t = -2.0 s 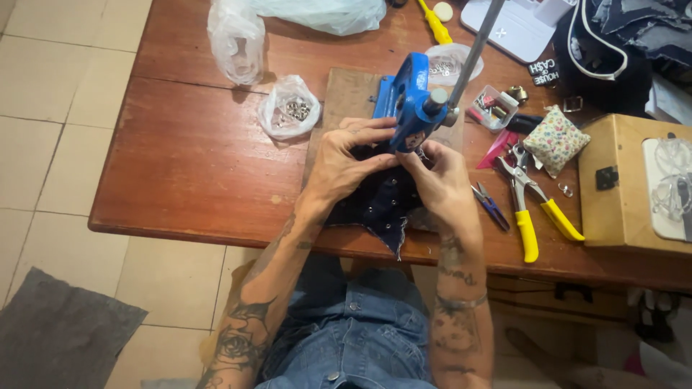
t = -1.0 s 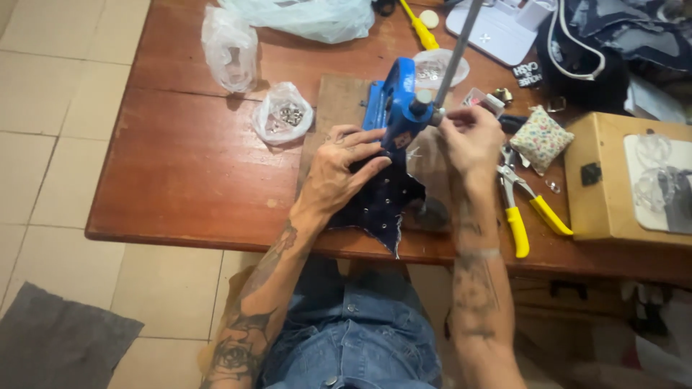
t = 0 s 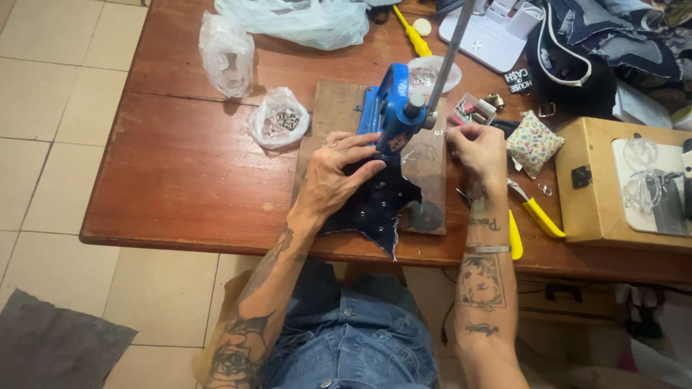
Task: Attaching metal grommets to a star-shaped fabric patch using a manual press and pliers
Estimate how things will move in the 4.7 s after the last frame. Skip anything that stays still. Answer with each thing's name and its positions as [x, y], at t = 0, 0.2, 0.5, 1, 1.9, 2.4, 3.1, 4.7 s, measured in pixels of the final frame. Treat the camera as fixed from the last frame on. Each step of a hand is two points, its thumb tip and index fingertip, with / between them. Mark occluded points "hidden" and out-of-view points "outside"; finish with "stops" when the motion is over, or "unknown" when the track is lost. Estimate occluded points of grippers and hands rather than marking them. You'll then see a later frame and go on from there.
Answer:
small metal grommet washer: [443, 132] [444, 130] [449, 129] hidden hidden hidden hidden [378, 156]
right hand: [443, 132]/[446, 132] [441, 129]/[444, 130] [445, 130]/[447, 131] [387, 154]/[392, 152] [381, 161]/[384, 149] stops

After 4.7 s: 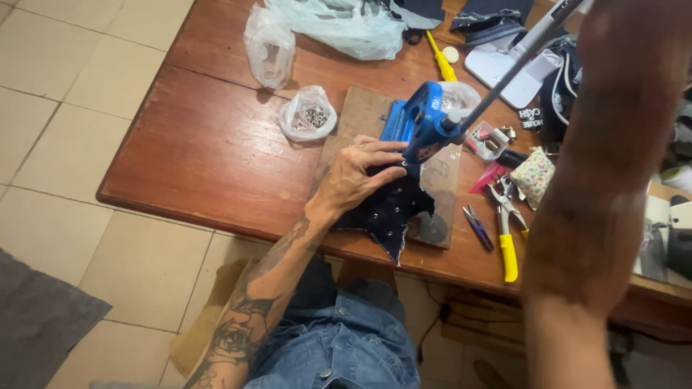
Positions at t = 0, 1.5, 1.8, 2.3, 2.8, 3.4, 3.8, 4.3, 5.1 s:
star-shaped denim patch: [388, 205] [396, 203] [391, 204] [392, 207] [389, 207] [381, 226] [376, 216] [368, 212] [378, 216]
metal lever of the blue press: hidden [465, 196] [511, 147] [514, 57] [479, 117] stops
left hand: [405, 173]/[407, 162] [405, 171]/[408, 162] [406, 168]/[407, 157] [408, 171]/[409, 147] [402, 167]/[392, 165] [381, 222]/[384, 202] [362, 220]/[360, 216] [339, 242]/[341, 246] [361, 253]/[359, 258]

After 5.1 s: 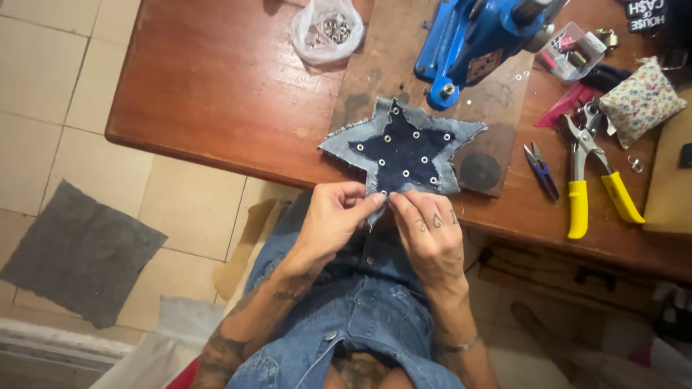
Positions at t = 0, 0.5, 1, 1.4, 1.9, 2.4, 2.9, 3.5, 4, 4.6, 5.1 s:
star-shaped denim patch: [402, 153] [400, 154] [402, 156] [407, 164] [404, 163] [365, 188] [384, 197] [387, 201] [371, 196] [382, 161] [390, 155]
yellow-handled hole punch pliers: [588, 161] [588, 161] [588, 161] [588, 161] [588, 161] [588, 161] [588, 161] [588, 161] [589, 169] [558, 269] [458, 246]
left hand: [382, 197]/[380, 203] [379, 197]/[375, 203] [385, 200]/[378, 200] [385, 198]/[385, 201] [377, 197]/[381, 209] [354, 198]/[350, 185] [364, 186]/[344, 145] [375, 184]/[380, 184] [359, 157]/[371, 160] [433, 162]/[434, 161] [338, 205]/[338, 207]
right hand: [393, 199]/[390, 194] [426, 195]/[423, 191] [531, 116]/[541, 121] [399, 210]/[397, 225] [397, 211]/[390, 219] [388, 245]/[390, 228] [406, 189]/[408, 176] [549, 196]/[579, 175] [564, 193]/[618, 211] [543, 271]/[501, 255] [420, 274]/[440, 256]

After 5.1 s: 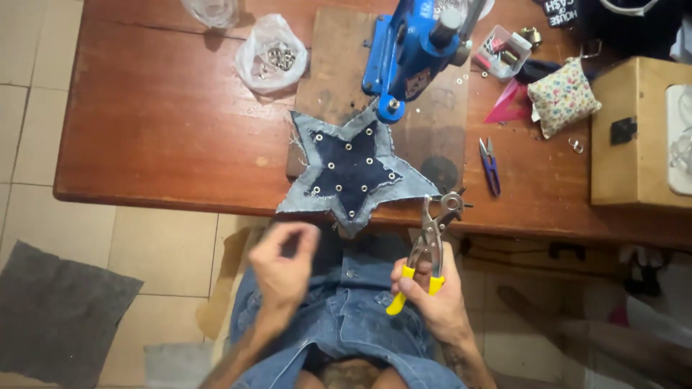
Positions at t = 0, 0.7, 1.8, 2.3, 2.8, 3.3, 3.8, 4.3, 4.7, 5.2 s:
star-shaped denim patch: [353, 169] [349, 166] [356, 183] [355, 188] stops
yellow-handled hole punch pliers: [428, 249] [405, 275] [392, 251] [391, 250] [391, 249] [394, 250] stops
left hand: [309, 225]/[310, 227] [353, 206]/[353, 227] [365, 207]/[338, 190] [365, 211]/[337, 193] [364, 209]/[333, 186] [357, 206]/[321, 184] [356, 206]/[325, 185] stops
right hand: [399, 280]/[416, 258] [383, 303]/[374, 272] [380, 280]/[369, 271] [376, 273]/[372, 281] [377, 269]/[375, 280] [387, 265]/[391, 261] [378, 278]/[372, 274] [378, 275]/[366, 265] [376, 276]/[364, 265] [381, 277]/[376, 274]

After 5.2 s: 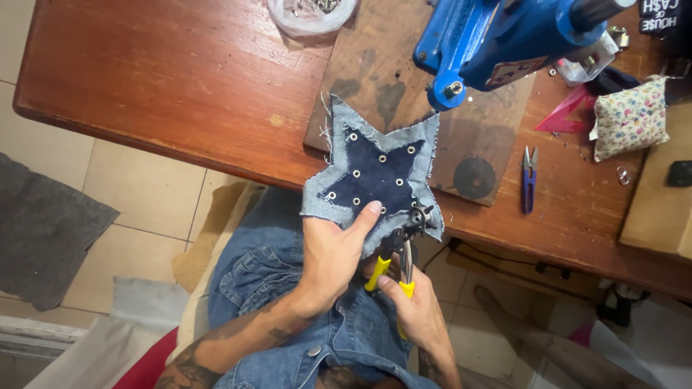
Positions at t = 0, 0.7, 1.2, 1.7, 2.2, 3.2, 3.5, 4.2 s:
star-shaped denim patch: [377, 185] [381, 184] [380, 183] [381, 185] [385, 182] [405, 175] [403, 179] [401, 179]
left hand: [376, 203]/[346, 173] [376, 203]/[348, 175] [376, 202]/[348, 173] [378, 204]/[348, 174] [380, 210]/[358, 192] [378, 212]/[369, 217] [374, 206]/[369, 221] [373, 203]/[359, 234]
right hand: [381, 277]/[375, 271] [382, 273]/[370, 282] [383, 270]/[376, 284] [370, 273]/[374, 275] [369, 263]/[371, 289] [367, 296]/[364, 272] [367, 291]/[364, 278] [372, 289]/[363, 276]

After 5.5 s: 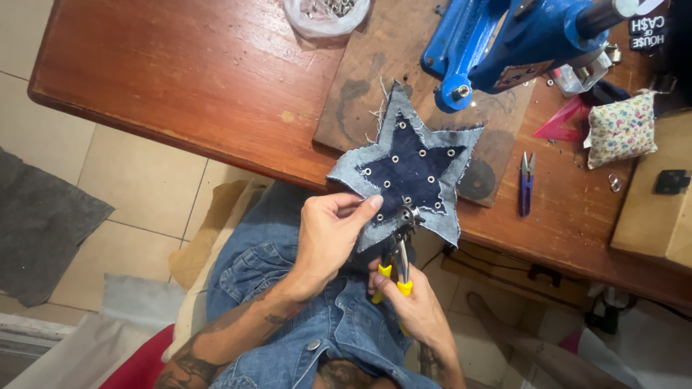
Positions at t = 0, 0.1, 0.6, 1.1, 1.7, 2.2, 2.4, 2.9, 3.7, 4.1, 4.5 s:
star-shaped denim patch: [409, 175] [408, 175] [413, 176] [415, 192] [336, 140] [361, 153] [360, 152] [370, 166] [375, 172] [374, 173] [380, 172]
yellow-handled hole punch pliers: [397, 256] [397, 256] [398, 256] [402, 272] [409, 293] [388, 286] [404, 277] [394, 253] [396, 245] stops
left hand: [380, 199]/[376, 217] [380, 199]/[378, 212] [385, 201]/[380, 220] [384, 196]/[381, 203] [345, 190]/[324, 165] [341, 200]/[344, 205] [361, 189]/[341, 212] [379, 197]/[356, 221] [382, 205]/[342, 236] [382, 205]/[342, 237] [362, 189]/[343, 219]
right hand: [375, 275]/[369, 270] [375, 275]/[370, 272] [370, 262]/[385, 285] [372, 297]/[369, 288] [383, 318]/[379, 275] [361, 321]/[363, 279] [380, 300]/[372, 278] [376, 280]/[370, 261] [376, 267]/[368, 270] [374, 262]/[370, 276] [376, 253]/[376, 279]

